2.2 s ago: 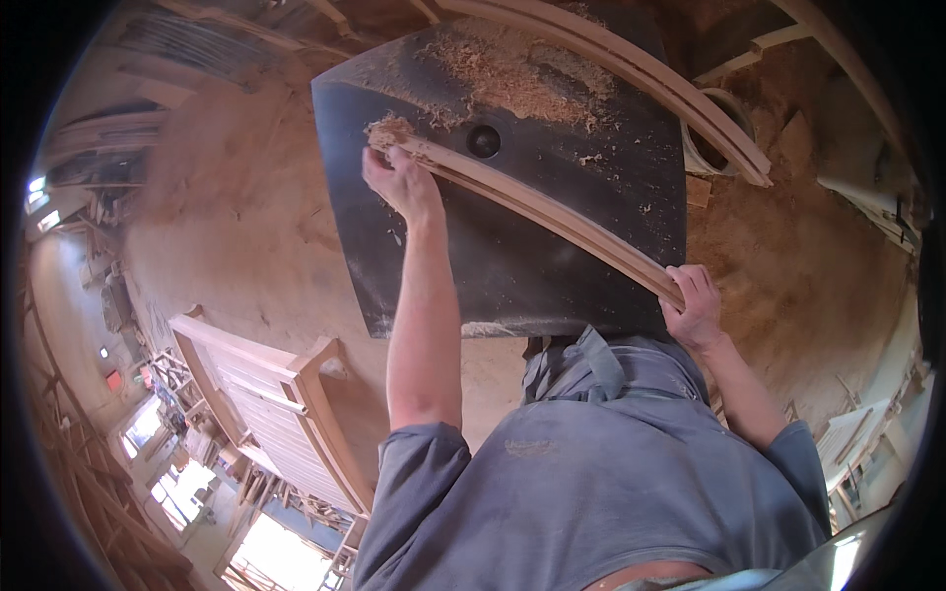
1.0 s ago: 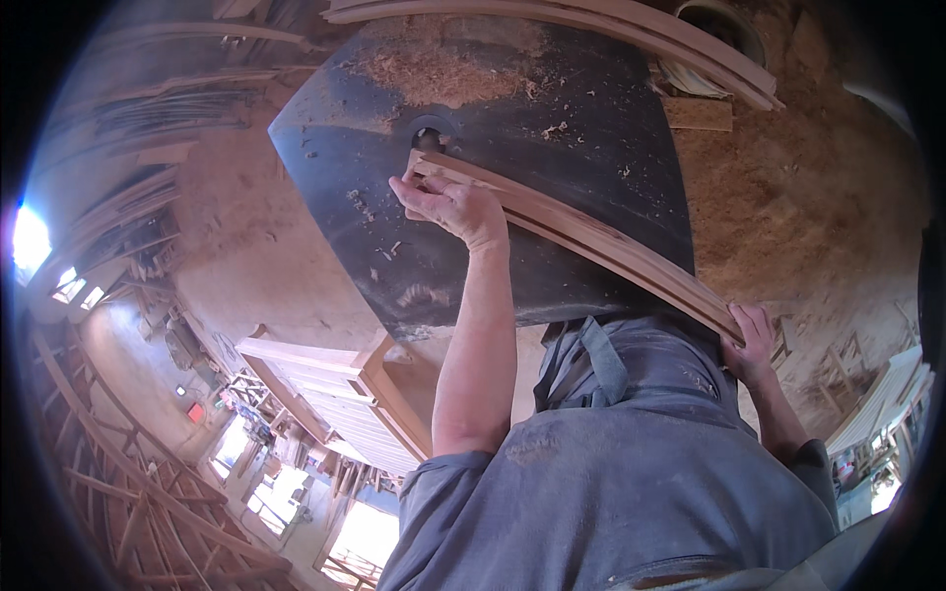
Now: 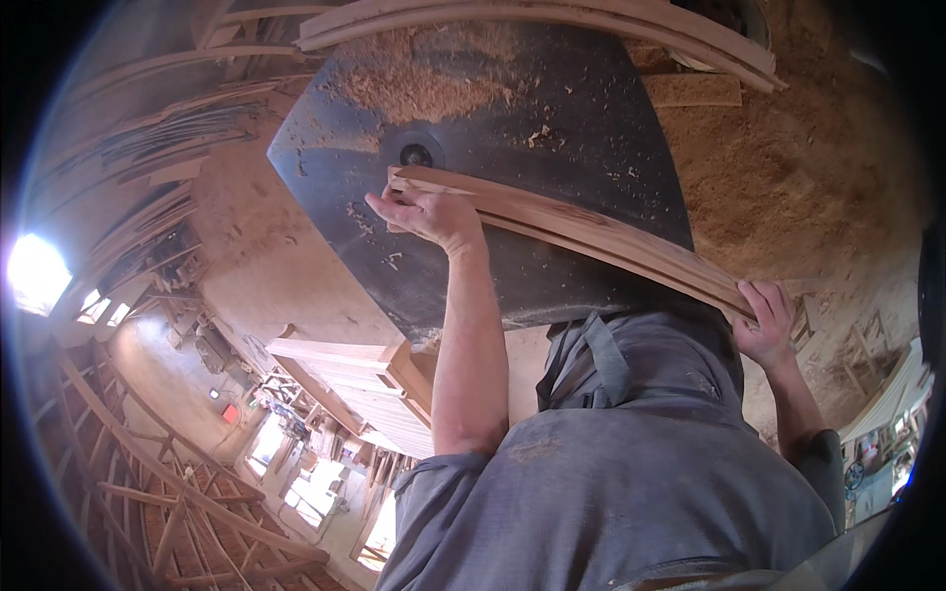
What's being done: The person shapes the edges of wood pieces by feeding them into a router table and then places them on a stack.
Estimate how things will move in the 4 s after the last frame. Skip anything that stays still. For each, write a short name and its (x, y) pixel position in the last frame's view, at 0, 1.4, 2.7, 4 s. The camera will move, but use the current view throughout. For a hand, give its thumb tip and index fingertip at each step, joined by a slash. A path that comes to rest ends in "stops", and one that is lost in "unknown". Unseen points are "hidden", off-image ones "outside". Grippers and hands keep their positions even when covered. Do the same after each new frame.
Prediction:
curved grooved wood rail with a split knot: (579, 230) (436, 190) (490, 244) (546, 242)
left hand: (397, 185)/(369, 196) (291, 180)/(276, 200) (478, 263)/(474, 236) (413, 187)/(365, 182)
right hand: (745, 311)/(745, 283) (596, 241)/(585, 219) (648, 295)/(643, 253) (703, 346)/(714, 323)

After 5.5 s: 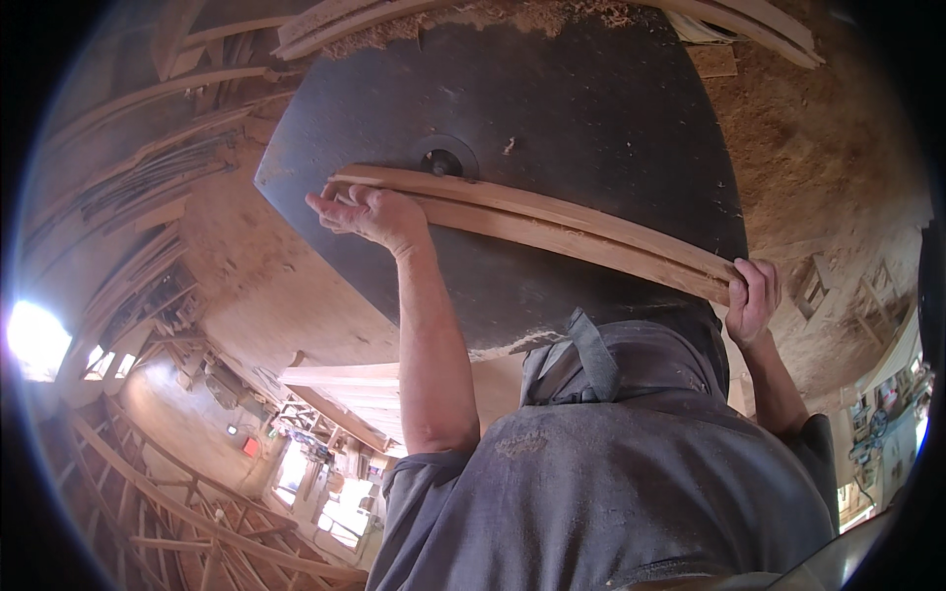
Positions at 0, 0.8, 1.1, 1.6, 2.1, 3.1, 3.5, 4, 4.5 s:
curved grooved wood rail with a split knot: (538, 222) (491, 209) (473, 204) (435, 198) (400, 208) (407, 240) (484, 215) (600, 241) (598, 237)
left hand: (356, 192)/(308, 197) (322, 193)/(281, 200) (306, 192)/(270, 205) (271, 199)/(252, 228) (259, 235)/(258, 251) (285, 265)/(295, 263) (304, 211)/(314, 202) (406, 197)/(386, 195) (402, 191)/(380, 188)
right hand: (735, 277)/(739, 260) (719, 259)/(721, 242) (707, 246)/(707, 227) (656, 196)/(650, 173) (553, 153)/(524, 128) (590, 243)/(555, 209) (714, 258)/(707, 228) (767, 310)/(772, 294) (763, 309)/(770, 295)

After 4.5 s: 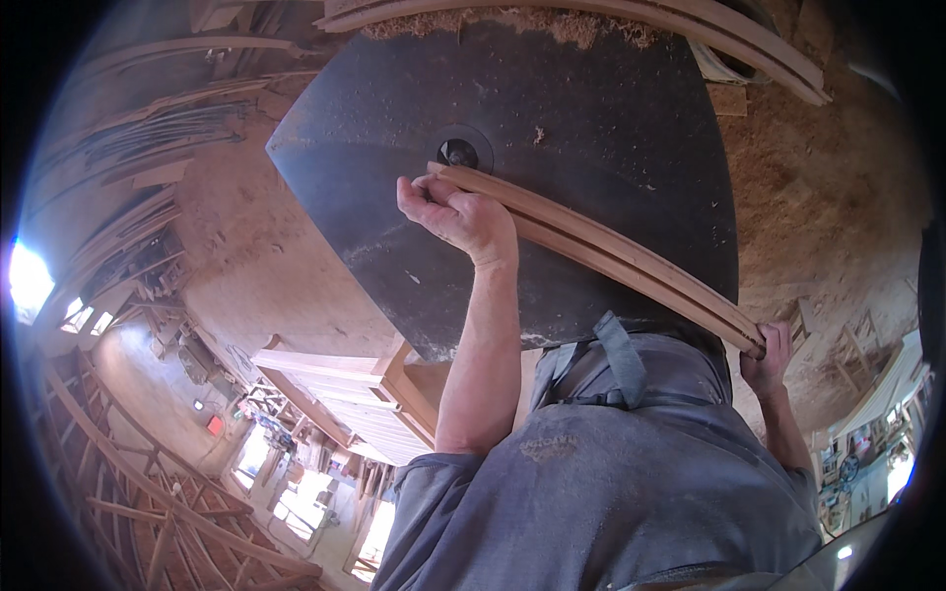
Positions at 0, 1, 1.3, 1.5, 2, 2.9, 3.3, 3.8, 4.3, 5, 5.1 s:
curved grooved wood rail with a split knot: (612, 253) (543, 200) (486, 176) (449, 167) (387, 171) (346, 257) (317, 329) (305, 472) (578, 588) (861, 504) hidden
left hand: (432, 181)/(409, 175) (336, 173)/(317, 171) (304, 180)/(290, 177) (288, 186)/(274, 187) (270, 210)/(252, 220) (298, 303)/(295, 311) (321, 346)/(317, 340) (316, 362)/(316, 335) (427, 413)/(466, 390) (814, 239)/(809, 186) (826, 232)/(821, 181)
right hand: (752, 339)/(760, 326) (735, 288)/(745, 268) (726, 248)/(727, 231) (705, 226)/(706, 209) (619, 173)/(607, 154) (428, 199)/(395, 192) (479, 251)/(429, 223) (593, 315)/(538, 291) (773, 402)/(781, 408) (797, 377)/(819, 365) (800, 375)/(821, 361)

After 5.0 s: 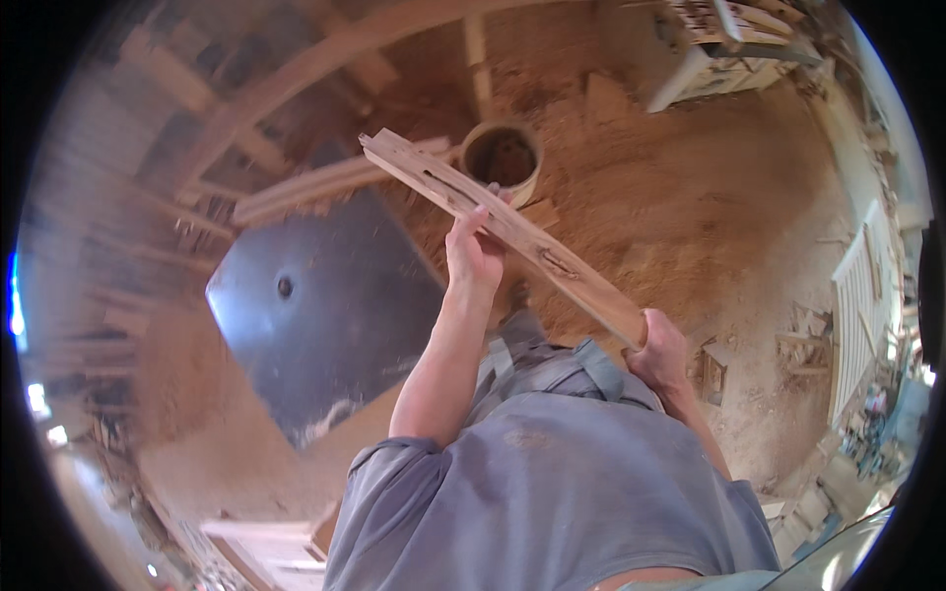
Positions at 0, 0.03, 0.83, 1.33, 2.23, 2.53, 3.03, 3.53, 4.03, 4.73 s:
curved grooved wood rail with a split knot: (517, 233) (534, 212) (802, 60) (744, 8) outside outside hidden hidden hidden hidden
curved grooved wood rail with small knots: (333, 179) (333, 179) (333, 179) (333, 179) (351, 162) (345, 172) (375, 312) (340, 326) (322, 328) (341, 298)
left hand: (479, 214)/(478, 194) (490, 205)/(488, 185) (582, 175)/(554, 172) (589, 247)/(557, 252) (521, 295)/(501, 287) (515, 300)/(501, 283) (404, 301)/(407, 296) (350, 332)/(348, 328) (242, 327)/(237, 327) (235, 295)/(223, 306)
right hand: (625, 346)/(637, 318) (626, 342)/(639, 315) (748, 132)/(756, 139) (731, 38)/(733, 35) (458, 159)/(434, 125) (456, 185)/(446, 179) (542, 315)/(517, 296) (464, 329)/(438, 295) (423, 331)/(398, 300) (426, 290)/(403, 260)

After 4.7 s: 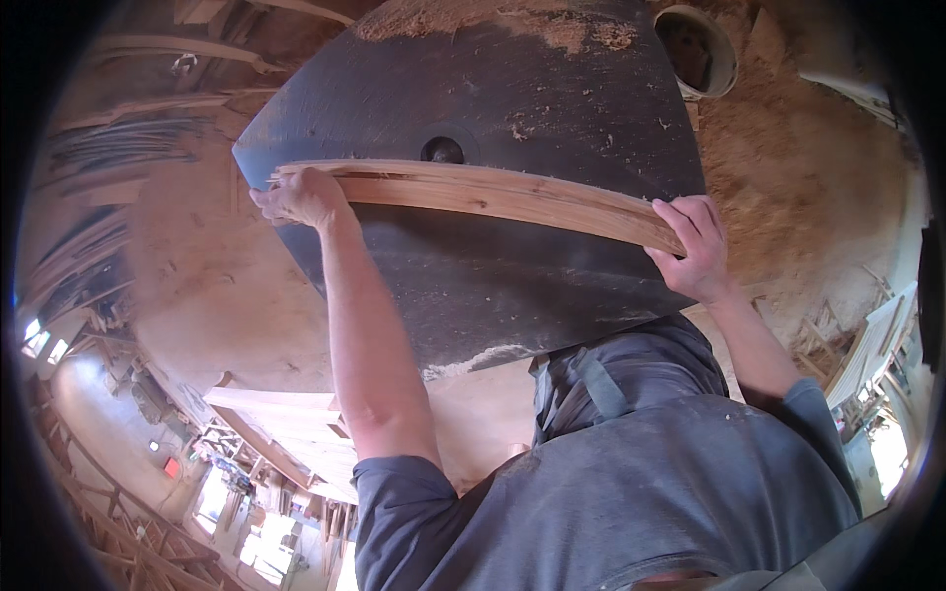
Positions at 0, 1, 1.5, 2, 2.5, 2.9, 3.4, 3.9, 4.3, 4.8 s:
curved grooved wood rail with small knots: (485, 192) (613, 242) (553, 215) (439, 201) (375, 236) (348, 261) (496, 233) (580, 274) (579, 276) (568, 268)
left hand: (279, 174)/(255, 192) (422, 183)/(375, 197) (336, 179)/(298, 190) (250, 210)/(228, 226) (222, 265)/(208, 287) (225, 284)/(219, 303) (308, 181)/(310, 177) (413, 202)/(407, 193) (416, 193)/(408, 185) (405, 187)/(398, 179)
right hand: (658, 246)/(659, 205) (738, 308)/(750, 278) (706, 274)/(718, 243) (610, 219)/(606, 180) (456, 217)/(437, 193) (434, 253)/(418, 231) (664, 316)/(676, 273) (708, 358)/(713, 332) (701, 368)/(705, 341) (701, 362)/(705, 338)

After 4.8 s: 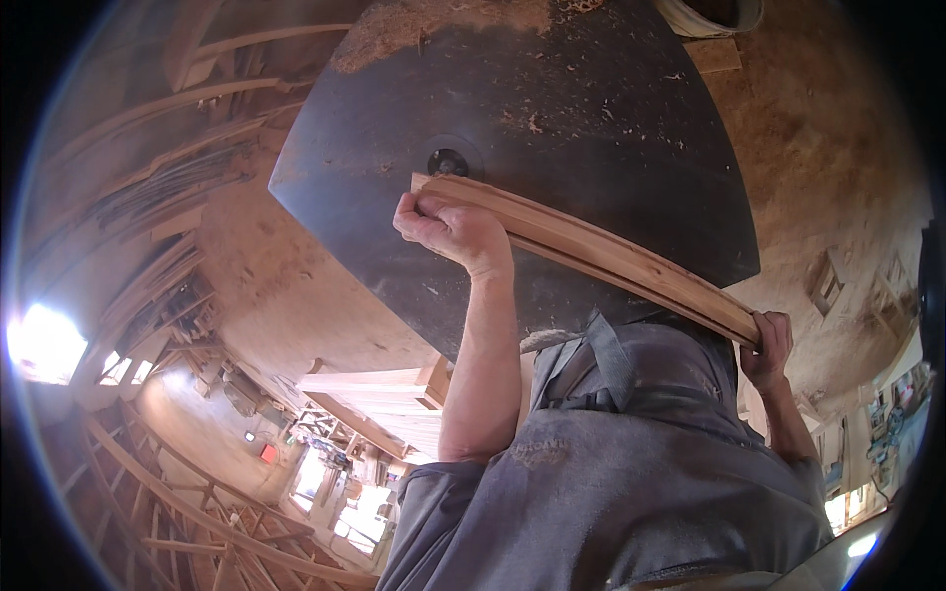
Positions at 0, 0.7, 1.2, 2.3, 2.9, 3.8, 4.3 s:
curved grooved wood rail with small knots: (597, 251) (563, 230) (514, 211) (412, 208) (392, 266) (394, 338) (515, 377)
left hand: (420, 199)/(413, 191) (374, 170)/(354, 185) (347, 171)/(321, 185) (277, 225)/(266, 242) (315, 310)/(315, 325) (331, 364)/(321, 340) (390, 360)/(401, 329)
right hand: (754, 337)/(757, 313) (747, 305)/(748, 276) (721, 280)/(719, 250) (562, 209)/(520, 175) (436, 233)/(399, 224) (470, 349)/(456, 301) (664, 399)/(673, 406)

